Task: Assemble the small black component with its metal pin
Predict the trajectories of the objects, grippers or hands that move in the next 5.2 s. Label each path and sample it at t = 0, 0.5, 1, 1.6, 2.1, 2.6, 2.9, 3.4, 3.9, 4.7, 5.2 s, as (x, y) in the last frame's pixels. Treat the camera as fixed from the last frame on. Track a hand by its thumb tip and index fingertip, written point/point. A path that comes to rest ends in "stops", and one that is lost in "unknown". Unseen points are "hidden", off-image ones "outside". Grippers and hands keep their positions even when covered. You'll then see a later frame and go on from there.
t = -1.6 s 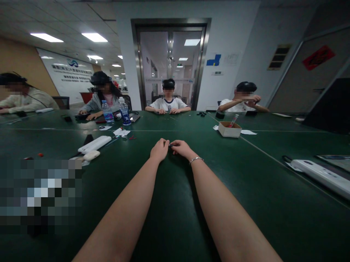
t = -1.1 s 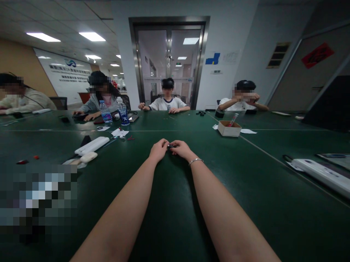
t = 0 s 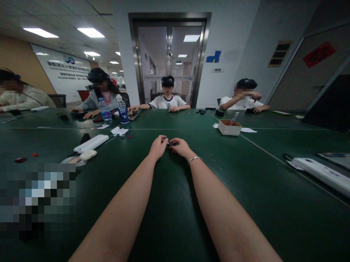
left hand: (167, 139)/(167, 138) (167, 141)/(166, 143) (167, 139)/(166, 143) (167, 142)/(167, 143) (168, 140)/(165, 147) (168, 139)/(164, 149) (168, 139)/(165, 149) (167, 140)/(165, 145) (167, 142)/(167, 141) stops

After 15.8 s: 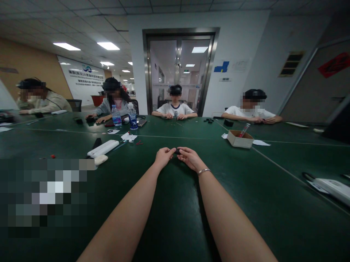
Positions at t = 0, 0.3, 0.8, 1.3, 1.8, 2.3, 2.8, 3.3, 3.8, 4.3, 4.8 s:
left hand: (175, 148)/(172, 155) (175, 148)/(172, 155) (176, 148)/(173, 155) (174, 147)/(173, 156) (173, 146)/(172, 156) (175, 150)/(174, 148) (175, 150)/(175, 149) (175, 149)/(173, 154) (173, 148)/(173, 156) (171, 146)/(172, 155) (171, 145)/(171, 158)

